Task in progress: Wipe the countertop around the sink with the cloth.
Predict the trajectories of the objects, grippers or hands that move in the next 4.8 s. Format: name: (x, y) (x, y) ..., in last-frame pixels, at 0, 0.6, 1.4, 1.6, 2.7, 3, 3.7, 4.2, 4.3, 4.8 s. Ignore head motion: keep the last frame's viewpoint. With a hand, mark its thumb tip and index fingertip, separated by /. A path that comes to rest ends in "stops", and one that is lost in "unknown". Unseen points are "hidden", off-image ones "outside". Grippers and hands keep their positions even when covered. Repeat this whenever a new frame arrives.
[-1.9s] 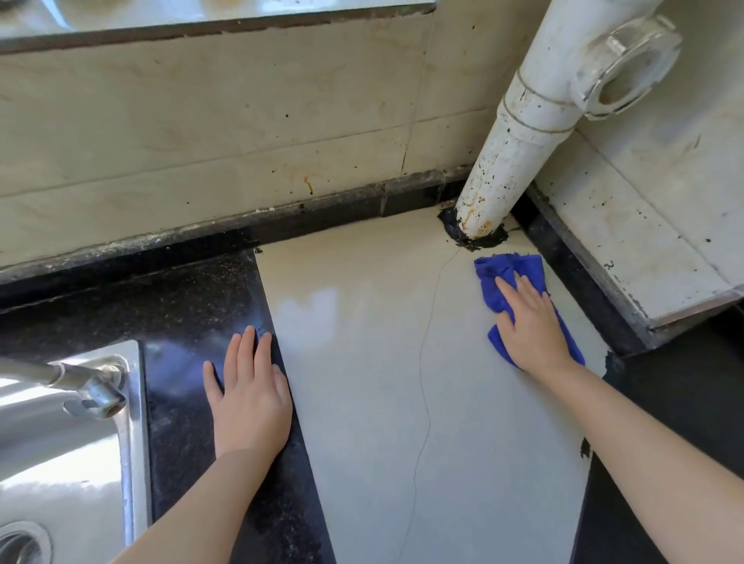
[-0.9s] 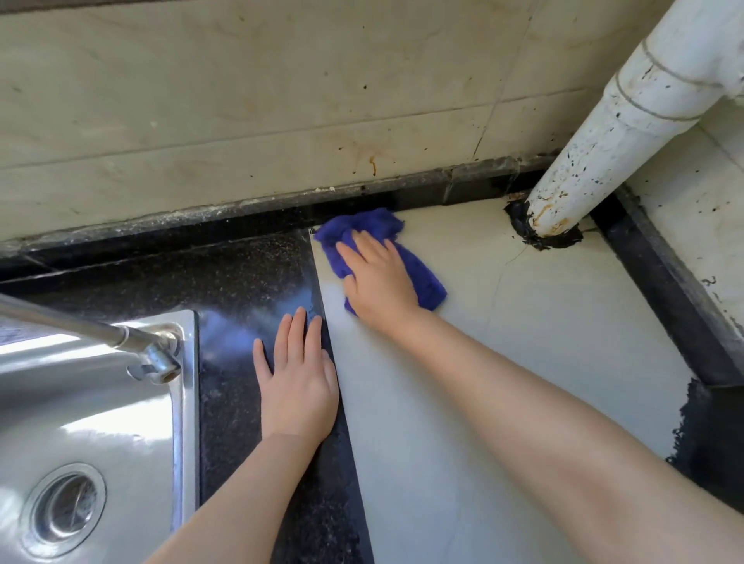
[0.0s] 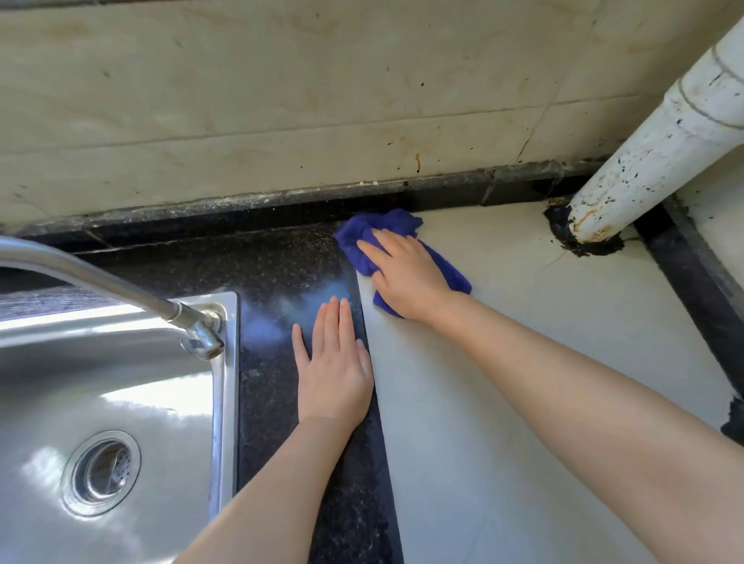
blue cleaning cloth: (398, 259) (427, 334) (440, 259) (446, 382) (515, 432) outside outside outside outside outside
left hand: (354, 340)/(340, 308) (352, 340)/(338, 309) (356, 334)/(344, 305) (357, 335)/(343, 307) (362, 343)/(348, 306) (414, 486)/(423, 438) (653, 512)/(668, 472) (732, 450)/(717, 402) (738, 452)/(721, 400) outside/(729, 399)
right hand: (376, 261)/(363, 229) (407, 361)/(385, 325) (410, 262)/(404, 232) (409, 409)/(396, 365) (478, 444)/(474, 394) outside/(580, 529) (725, 533)/(724, 484) outside outside outside

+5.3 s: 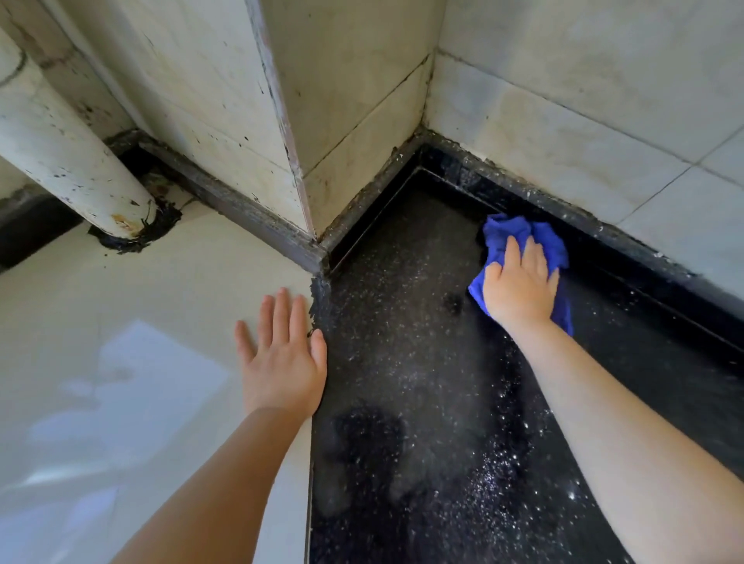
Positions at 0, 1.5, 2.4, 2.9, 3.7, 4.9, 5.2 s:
blue cleaning cloth: (522, 273) (445, 385) (550, 356) (548, 318) outside outside (623, 410)
left hand: (315, 324)/(296, 287) (313, 327)/(297, 293) (313, 327)/(298, 292) (313, 328)/(298, 292) (305, 488)/(314, 442) (460, 491)/(460, 444) (474, 445)/(472, 394)
right hand: (497, 264)/(510, 240) (452, 404)/(410, 374) (516, 364)/(516, 326) (520, 320)/(521, 287) outside outside (603, 423)/(590, 375)

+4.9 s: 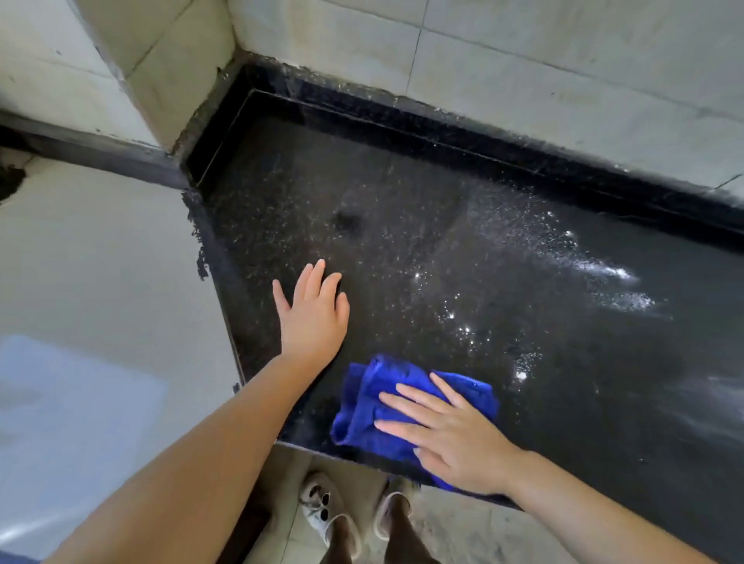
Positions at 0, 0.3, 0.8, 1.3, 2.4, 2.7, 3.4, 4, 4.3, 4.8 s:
blue cleaning cloth: (409, 410) (442, 218) (433, 210) (405, 155) (483, 296) (591, 229) (647, 248) (628, 308) (451, 424) (513, 444)
left hand: (338, 289)/(335, 267) (345, 264)/(336, 235) (342, 261)/(333, 231) (344, 257)/(334, 234) (416, 259)/(411, 236) (424, 258)/(416, 232) (422, 258)/(414, 231) (424, 285)/(429, 262) (373, 372)/(380, 347) (376, 377)/(378, 354)
right hand: (419, 447)/(379, 419) (432, 231)/(418, 205) (431, 229)/(410, 210) (388, 160)/(377, 141) (470, 323)/(449, 297) (574, 232)/(568, 213) (625, 249)/(626, 229) (606, 314)/(603, 285) (435, 468)/(414, 425) (475, 463)/(472, 417)

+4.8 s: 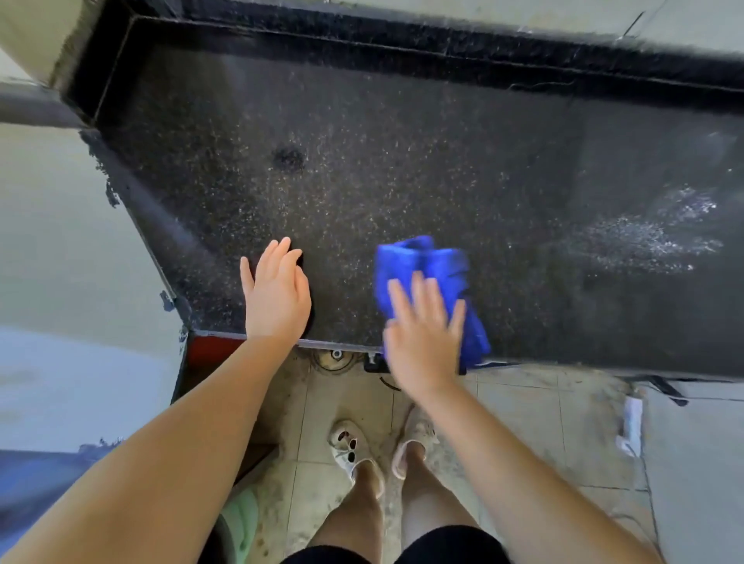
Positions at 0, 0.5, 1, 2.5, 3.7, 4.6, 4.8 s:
blue cleaning cloth: (429, 302) (581, 298) (584, 300) (552, 99) (625, 135) (655, 132) outside
left hand: (292, 265)/(296, 248) (297, 276)/(296, 250) (492, 185)/(484, 164) (479, 143)/(467, 119) (477, 142)/(466, 121) (574, 172)/(554, 149) (572, 173)/(552, 150)
right hand: (393, 322)/(395, 290) (542, 303)/(551, 273) (589, 325)/(562, 299) (526, 108)/(526, 82) (601, 152)/(592, 133) (666, 153)/(633, 143) (730, 131)/(717, 112)

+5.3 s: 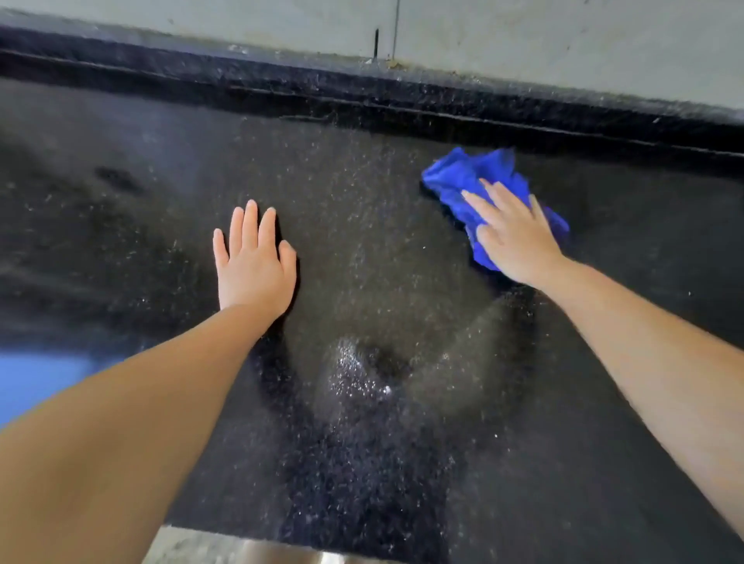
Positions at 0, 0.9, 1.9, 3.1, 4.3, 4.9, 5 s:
blue cleaning cloth: (492, 206) (285, 424) (444, 459) (509, 426) (558, 399) (533, 165) (624, 177)
left hand: (279, 240)/(264, 207) (95, 411)/(111, 376) (88, 429)/(104, 380) (400, 405)/(396, 365) (484, 252)/(481, 215) (489, 248)/(471, 215) (489, 245)/(477, 208)
right hand: (480, 227)/(465, 196) (257, 485)/(256, 426) (414, 483)/(430, 424) (531, 476)/(489, 431) (569, 447)/(536, 403) (527, 177)/(512, 148) (613, 181)/(608, 156)

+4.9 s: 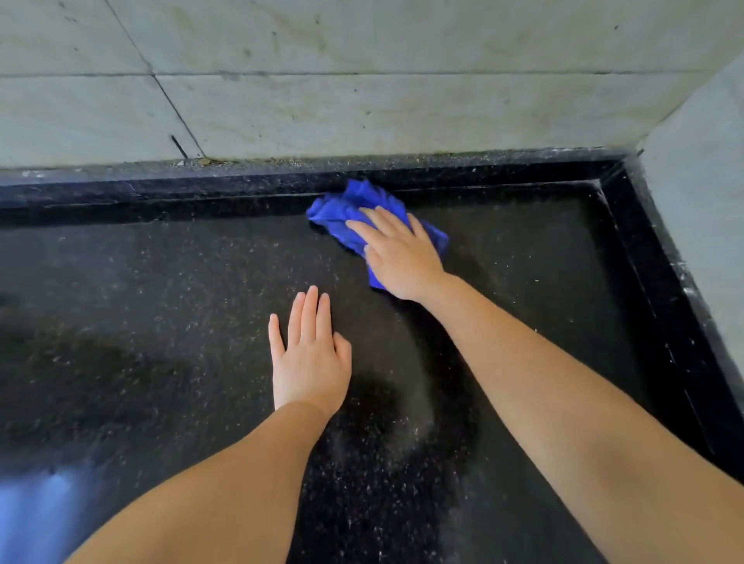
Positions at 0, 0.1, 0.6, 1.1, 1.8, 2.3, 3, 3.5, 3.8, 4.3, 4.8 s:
blue cleaning cloth: (374, 230) (462, 225) (457, 228) (405, 311) (508, 248) (427, 337) (633, 323) (657, 382) (704, 519) outside outside
left hand: (335, 330)/(321, 293) (335, 327)/(321, 287) (334, 335)/(321, 309) (332, 332)/(320, 301) (335, 332)/(323, 294) (334, 329)/(318, 288) (334, 358)/(326, 323) (328, 519)/(322, 472) (332, 519)/(324, 467) outside/(232, 545) outside
right hand: (369, 243)/(352, 216) (451, 231)/(446, 206) (443, 248)/(430, 224) (406, 351)/(383, 323) (494, 268)/(487, 237) (428, 377)/(406, 343) (607, 352)/(612, 312) (641, 411)/(632, 365) (689, 563)/(675, 499) outside outside

